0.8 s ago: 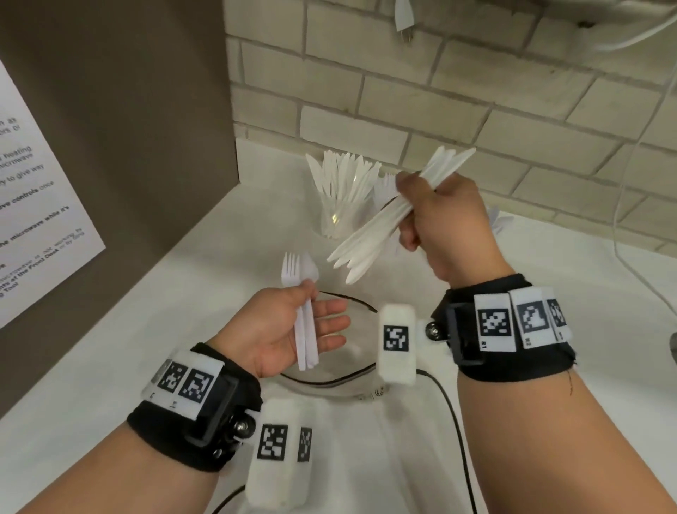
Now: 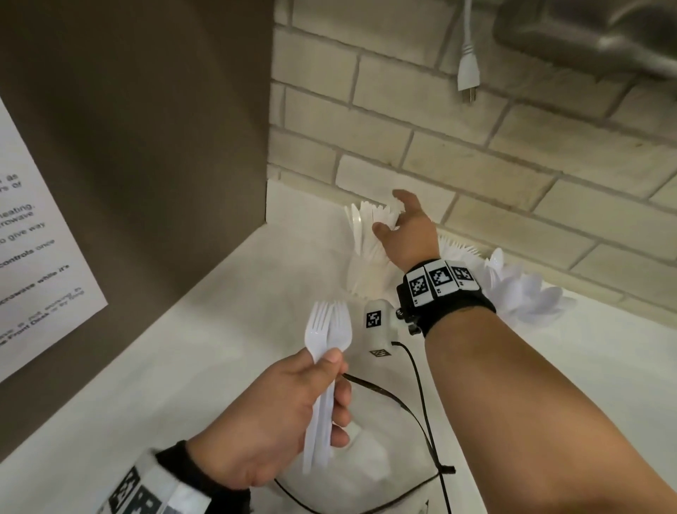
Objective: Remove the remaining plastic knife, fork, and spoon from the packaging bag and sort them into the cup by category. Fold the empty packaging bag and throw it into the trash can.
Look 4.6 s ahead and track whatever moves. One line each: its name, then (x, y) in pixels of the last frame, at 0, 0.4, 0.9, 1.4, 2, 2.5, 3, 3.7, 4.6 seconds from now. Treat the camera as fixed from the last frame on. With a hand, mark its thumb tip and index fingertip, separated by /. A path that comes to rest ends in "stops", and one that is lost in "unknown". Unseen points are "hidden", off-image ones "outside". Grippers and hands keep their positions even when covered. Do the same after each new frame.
bunch of white plastic forks and spoon: (324, 379) (340, 384) (369, 385) (417, 425) (413, 445) (435, 399) (496, 260) hidden hidden
translucent packaging bag with black zipper: (376, 456) (376, 456) (376, 456) (376, 456) (376, 456) (376, 456) (381, 469) (348, 397) (419, 398)
left hand: (341, 350)/(349, 373) (355, 355)/(365, 375) (377, 375)/(400, 390) (415, 436)/(436, 424) (421, 452)/(416, 487) (409, 438)/(422, 436) outside/(380, 445) (331, 373)/(333, 376) (365, 379)/(376, 368)
right hand: (378, 222)/(394, 198) (386, 229)/(379, 193) (389, 325)/(393, 285) (444, 371)/(431, 365) (410, 399)/(402, 377) (454, 370)/(444, 362) (549, 239)/(528, 210) (466, 237)/(477, 218) (490, 423)/(487, 388)

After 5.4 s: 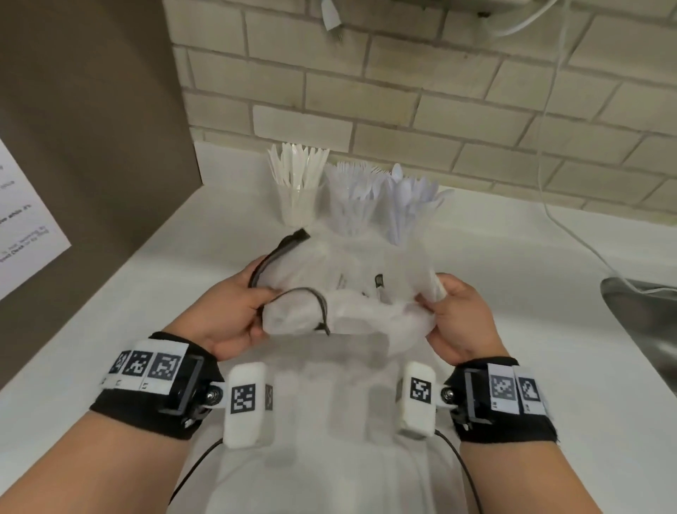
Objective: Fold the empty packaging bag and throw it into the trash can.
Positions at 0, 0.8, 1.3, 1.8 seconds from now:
translucent packaging bag with black zipper: (351, 294) (366, 313) (355, 308) (318, 301)
left hand: (282, 295)/(293, 258) (301, 349)/(324, 336) (316, 328)/(365, 319) (317, 278)/(323, 266)
right hand: (411, 291)/(412, 284) (414, 274)/(410, 259) (379, 293)/(383, 257) (361, 336)/(323, 322)

